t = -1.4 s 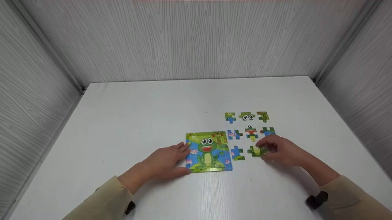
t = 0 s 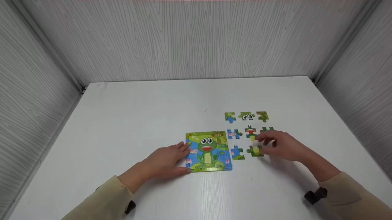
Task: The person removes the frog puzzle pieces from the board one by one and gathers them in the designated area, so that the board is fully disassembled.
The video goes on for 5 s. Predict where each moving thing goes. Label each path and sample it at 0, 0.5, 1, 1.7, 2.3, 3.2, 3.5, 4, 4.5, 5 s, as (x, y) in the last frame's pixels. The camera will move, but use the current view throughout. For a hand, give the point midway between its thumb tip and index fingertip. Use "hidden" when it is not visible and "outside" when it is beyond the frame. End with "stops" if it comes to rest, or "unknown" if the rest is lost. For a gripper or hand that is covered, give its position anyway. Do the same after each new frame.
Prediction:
right hand: (254, 143) (228, 148) (217, 154) (216, 156) stops

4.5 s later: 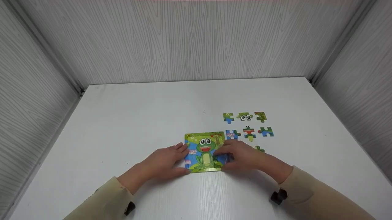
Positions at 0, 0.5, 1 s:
right hand: (216, 159) (215, 159) (220, 152)

